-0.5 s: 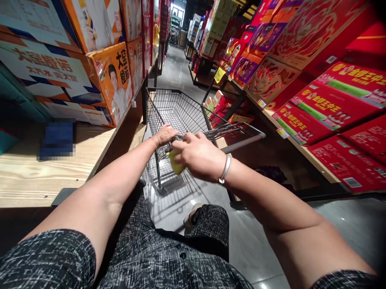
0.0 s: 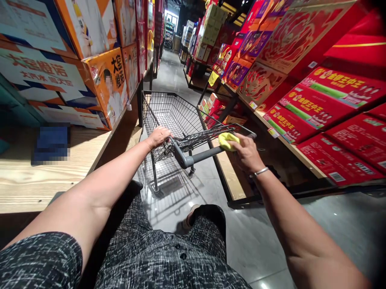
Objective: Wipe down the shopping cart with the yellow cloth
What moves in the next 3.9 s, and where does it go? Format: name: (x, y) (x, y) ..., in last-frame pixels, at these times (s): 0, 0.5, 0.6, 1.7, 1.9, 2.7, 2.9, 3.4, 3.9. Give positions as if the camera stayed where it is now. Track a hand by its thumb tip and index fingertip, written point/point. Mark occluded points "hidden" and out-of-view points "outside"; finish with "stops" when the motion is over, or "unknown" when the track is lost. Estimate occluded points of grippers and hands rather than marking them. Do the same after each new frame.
black wire shopping cart: (179, 130) (183, 129) (182, 129) (184, 125) (183, 124) (184, 128) (186, 128) (186, 129) (190, 130)
yellow cloth: (228, 141) (199, 152) (199, 152) (210, 128) (221, 130) (219, 137) (216, 143) (216, 133) (204, 146)
left hand: (171, 132)/(172, 140) (204, 165)/(200, 146) (203, 166)/(198, 143) (176, 138)/(174, 125) (180, 135)/(178, 126) (191, 140)/(191, 126) (200, 149)/(205, 137) (194, 143)/(191, 139) (199, 148)/(193, 156)
right hand: (233, 150)/(225, 143) (201, 167)/(192, 151) (205, 166)/(195, 151) (213, 135)/(212, 130) (224, 136)/(222, 131) (221, 148)/(220, 139) (223, 156)/(216, 145) (220, 144)/(212, 134) (199, 160)/(199, 145)

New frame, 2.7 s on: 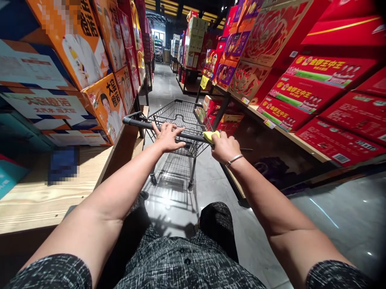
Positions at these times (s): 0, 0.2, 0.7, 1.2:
yellow cloth: (210, 136) (208, 142) (208, 133) (198, 147)
left hand: (185, 143)/(184, 130) (195, 151)/(197, 138) (187, 146)/(185, 143) (192, 149)/(189, 158)
right hand: (214, 146)/(212, 138) (216, 153)/(209, 144) (214, 143)/(205, 134) (196, 161)/(193, 147)

